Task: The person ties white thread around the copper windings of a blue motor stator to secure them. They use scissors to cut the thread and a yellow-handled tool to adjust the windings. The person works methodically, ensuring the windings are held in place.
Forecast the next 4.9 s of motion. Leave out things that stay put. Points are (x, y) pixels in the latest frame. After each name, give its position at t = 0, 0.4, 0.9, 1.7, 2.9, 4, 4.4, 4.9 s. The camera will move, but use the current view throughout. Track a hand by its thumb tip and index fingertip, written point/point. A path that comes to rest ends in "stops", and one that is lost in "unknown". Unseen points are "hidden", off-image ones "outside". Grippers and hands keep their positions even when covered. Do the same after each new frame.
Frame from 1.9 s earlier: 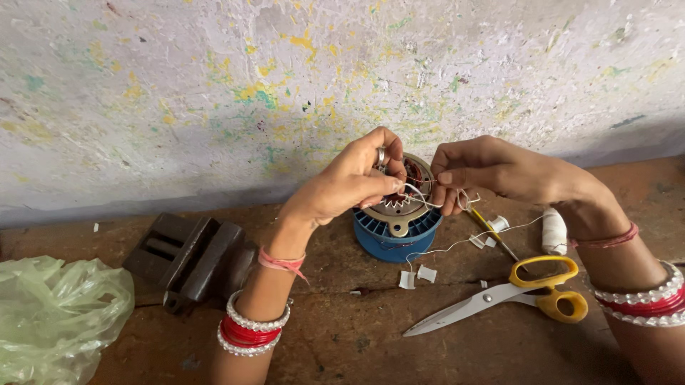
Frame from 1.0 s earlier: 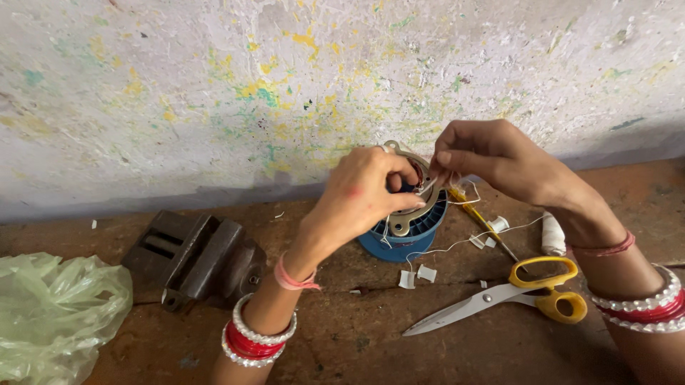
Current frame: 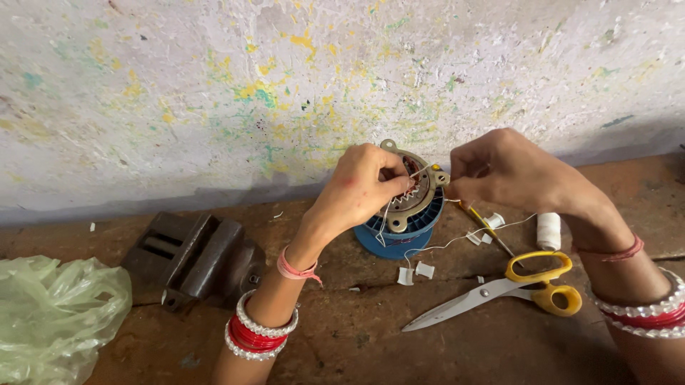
white tying thread: (430, 192) (429, 194) (427, 195) (424, 193) (419, 190) stops
right hand: (450, 191)/(462, 198) (449, 208)/(444, 204) (452, 211)/(449, 207) (456, 208)/(461, 205) (443, 212)/(436, 201) (435, 209)/(424, 193) (424, 219)/(430, 206) (425, 216)/(429, 203)

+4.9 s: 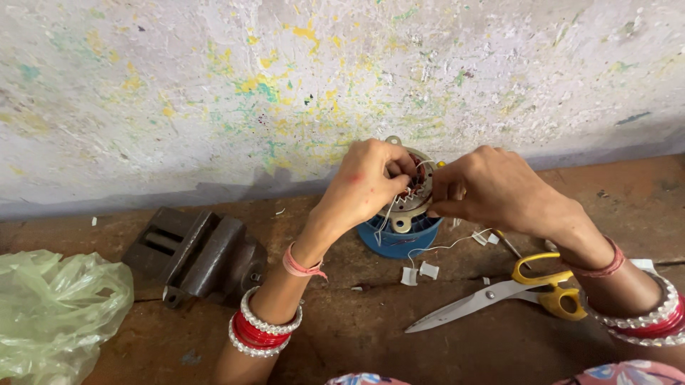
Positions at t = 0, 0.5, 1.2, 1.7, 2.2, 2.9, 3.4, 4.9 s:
white tying thread: (421, 188) (417, 191) (397, 182) (454, 165) (454, 167) (384, 178) (405, 185) (340, 166)
left hand: (406, 179)/(412, 172) (407, 157)/(402, 158) (282, 82)/(290, 86) (394, 191)/(399, 172) (384, 188)/(381, 179) (311, 104)/(311, 92) (347, 181)/(343, 180) (144, 64)/(161, 70)
right hand: (431, 212)/(435, 199) (437, 213)/(437, 201) (489, 206)/(486, 199) (525, 94)/(519, 94) (546, 81)/(529, 79) (499, 206)/(484, 195) (493, 196)/(485, 188) (456, 188)/(445, 117)

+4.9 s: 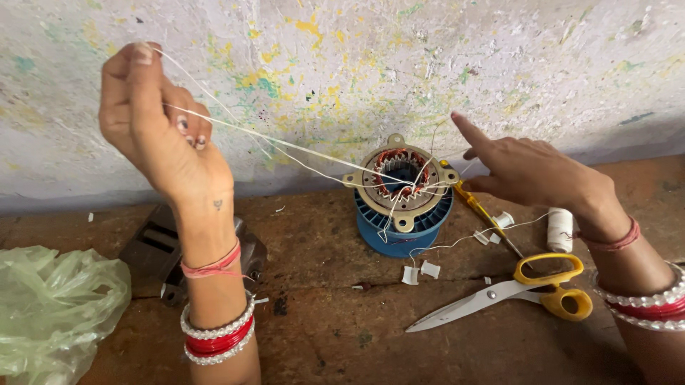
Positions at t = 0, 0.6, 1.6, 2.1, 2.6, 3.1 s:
white tying thread: (342, 163) (343, 170) (333, 168) (322, 171) (312, 180) (429, 193)
left hand: (141, 58)/(159, 64) (98, 70)/(111, 65) (96, 67)/(116, 74) (32, 93)/(62, 102) outside/(1, 165) (418, 199)/(391, 187)
right hand: (461, 185)/(450, 112) (504, 146)/(490, 135) (442, 189)/(441, 174) (469, 194)/(473, 191) (502, 192)/(502, 186) (484, 162)/(491, 151)

